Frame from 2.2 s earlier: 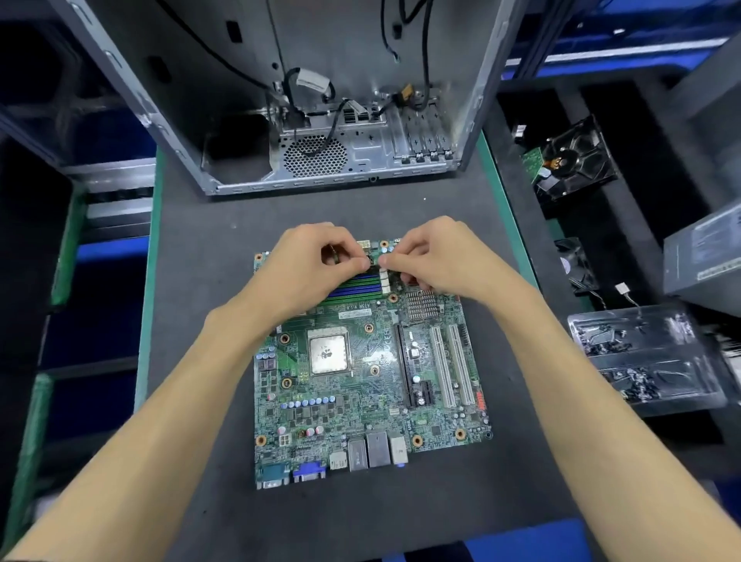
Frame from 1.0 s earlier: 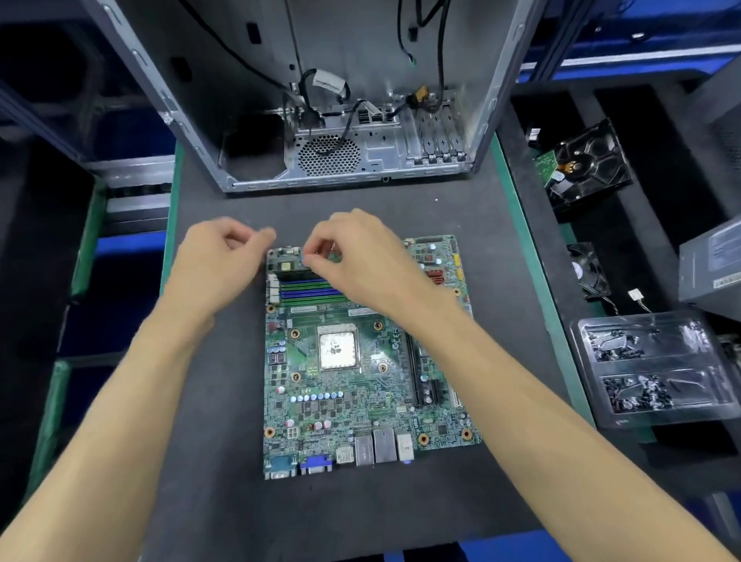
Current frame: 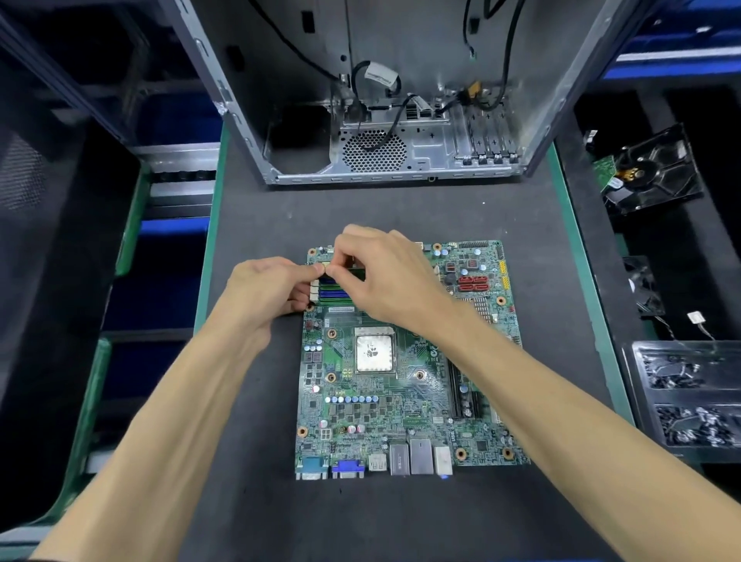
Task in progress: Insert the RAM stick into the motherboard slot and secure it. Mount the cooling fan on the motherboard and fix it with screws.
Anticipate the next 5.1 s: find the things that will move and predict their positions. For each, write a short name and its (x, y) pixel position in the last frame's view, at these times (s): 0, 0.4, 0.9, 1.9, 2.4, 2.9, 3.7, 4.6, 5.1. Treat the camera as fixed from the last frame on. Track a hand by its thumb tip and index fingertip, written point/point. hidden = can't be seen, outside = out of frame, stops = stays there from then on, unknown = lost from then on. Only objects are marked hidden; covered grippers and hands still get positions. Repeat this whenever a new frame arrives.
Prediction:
RAM stick: (353, 273) (356, 270) (374, 266) stops
left hand: (323, 267)/(313, 276) (325, 261)/(314, 280) (306, 280)/(295, 289) (467, 305)/(464, 299) outside outside outside outside outside
right hand: (330, 263)/(342, 272) (329, 264)/(340, 272) (412, 254)/(408, 233) (601, 359)/(610, 362) outside outside outside outside outside

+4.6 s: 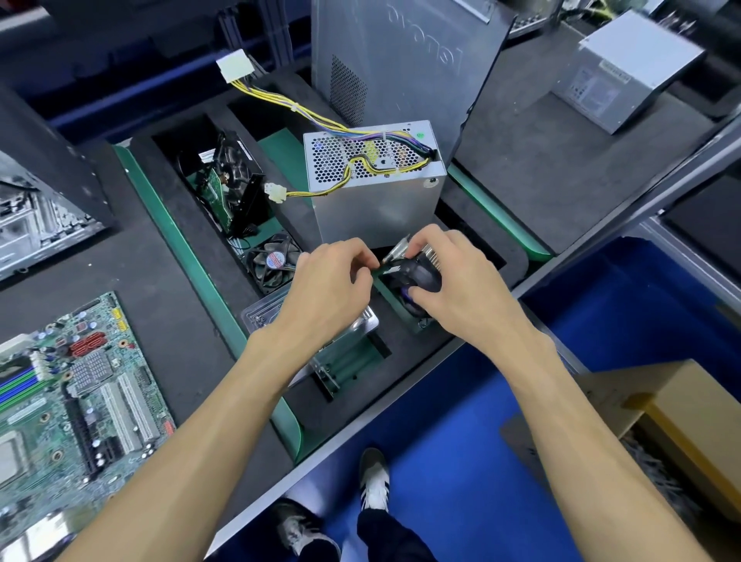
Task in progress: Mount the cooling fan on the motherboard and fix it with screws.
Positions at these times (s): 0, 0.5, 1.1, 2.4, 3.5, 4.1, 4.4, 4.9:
black CPU cooling fan with purple label: (410, 276) (373, 266) (102, 336) (11, 435) (20, 439) (27, 438) (29, 433) (32, 429)
left hand: (361, 267)/(377, 266) (379, 293)/(330, 245) (76, 426)/(0, 305) outside outside outside outside outside
right hand: (409, 289)/(411, 257) (378, 231)/(390, 214) (38, 322)/(65, 303) (55, 388)/(48, 390) (71, 398)/(47, 393) stops

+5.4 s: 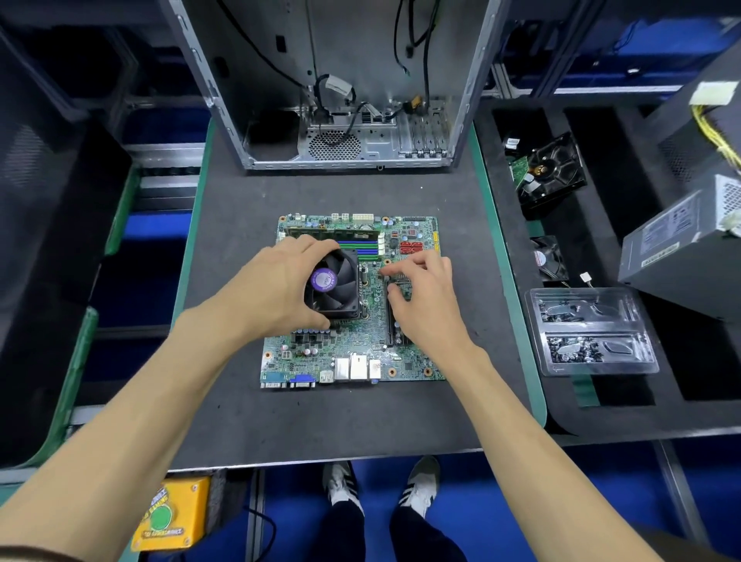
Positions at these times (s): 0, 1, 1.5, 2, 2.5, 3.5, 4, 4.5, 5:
black CPU cooling fan with purple label: (326, 282) (325, 282) (340, 273) stops
black corded electric screwdriver: hidden hidden hidden outside outside outside (66, 531) (302, 365) (577, 224)
left hand: (331, 327)/(336, 243) (332, 301)/(310, 219) (63, 341)/(89, 320) outside outside outside (66, 469)/(189, 449) (142, 363)/(288, 442) (253, 328)/(267, 343)
right hand: (394, 282)/(383, 270) (378, 254)/(375, 228) (166, 290)/(148, 251) outside outside outside (197, 409)/(194, 342) (231, 298)/(260, 257) (484, 168)/(461, 210)

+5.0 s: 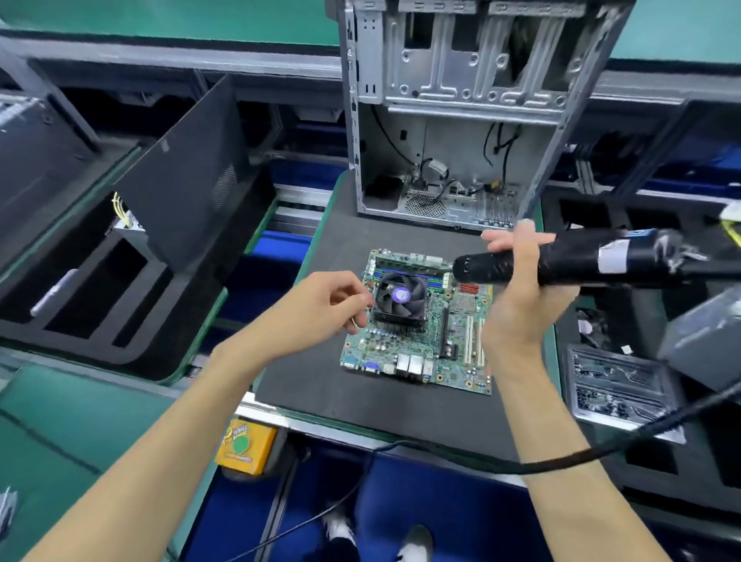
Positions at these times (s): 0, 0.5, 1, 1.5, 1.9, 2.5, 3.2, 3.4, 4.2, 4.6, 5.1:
black CPU cooling fan with purple label: (401, 297) (405, 300) (408, 307) (407, 307) (406, 307) (407, 307) (407, 309) (407, 311) (406, 310) (407, 309) (404, 302)
black corded electric screwdriver: (562, 260) (580, 216) (578, 178) (557, 179) (560, 172) (545, 160) (489, 123) (476, 115) (478, 114) (490, 120) (504, 91)
left hand: (364, 298)/(369, 310) (416, 312)/(419, 262) (410, 324)/(424, 276) (411, 324)/(423, 273) (411, 324)/(424, 274) (412, 323)/(424, 273) (413, 323)/(427, 271) (415, 324)/(426, 271) (414, 324)/(426, 270) (414, 324)/(426, 271) (402, 300)/(401, 252)
right hand: (519, 227)/(503, 246) (545, 190)/(546, 195) (542, 157)/(532, 160) (521, 160)/(514, 168) (525, 156)/(518, 155) (512, 150)/(502, 146) (451, 131)/(447, 139) (438, 133)/(440, 131) (437, 136)/(440, 139) (446, 135)/(441, 121) (463, 97)/(451, 96)

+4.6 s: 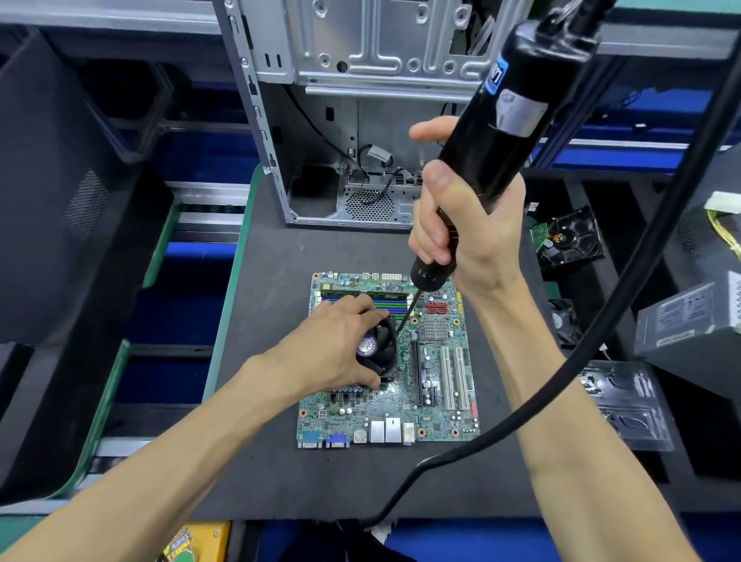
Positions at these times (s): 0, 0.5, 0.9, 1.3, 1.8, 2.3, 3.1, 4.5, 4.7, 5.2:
black corded electric screwdriver: (492, 145) (547, 111) (458, 139) (399, 178) (362, 191) (348, 210) (320, 211) (403, 141) (391, 146) (370, 145)
left hand: (384, 381)/(387, 303) (366, 359)/(353, 288) (345, 371)/(308, 380) (345, 376)/(321, 380) (341, 371)/(310, 375) (341, 370)/(312, 370) (340, 372)/(310, 383) (346, 361)/(327, 320) (347, 357)/(326, 338) (347, 354)/(326, 337)
right hand: (413, 158)/(401, 135) (452, 112)/(427, 107) (366, 139)/(340, 146) (307, 190)/(289, 201) (283, 216)/(280, 228) (270, 229)/(267, 234) (230, 254)/(284, 271) (330, 130)/(319, 144) (313, 151)/(304, 158) (298, 162)/(299, 178)

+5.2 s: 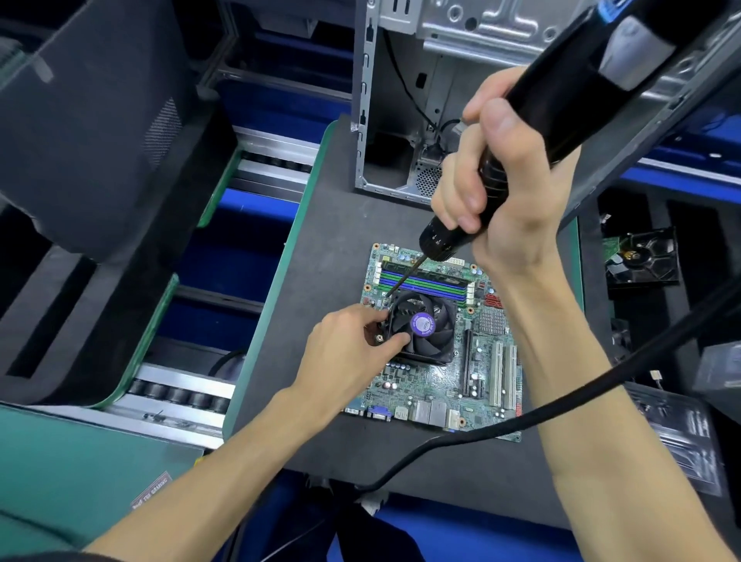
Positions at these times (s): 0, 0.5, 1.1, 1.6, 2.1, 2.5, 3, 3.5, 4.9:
black corded electric screwdriver: (562, 99) (520, 98) (477, 91) (485, 95) (468, 91) (473, 91) (461, 76) (507, 111) outside
left hand: (409, 328)/(387, 308) (407, 329)/(386, 308) (406, 329)/(386, 310) (404, 329)/(386, 311) (403, 329)/(386, 312) (402, 328)/(386, 311) (401, 329)/(387, 314) (398, 328)/(385, 316) (473, 362)/(457, 291)
right hand: (463, 107)/(461, 125) (421, 127)/(425, 138) (385, 125)/(410, 123) (396, 145)/(410, 139) (382, 140)/(373, 123) (382, 147)/(405, 142) (381, 118)/(381, 105) (406, 146)/(418, 134) (658, 161)/(667, 174)

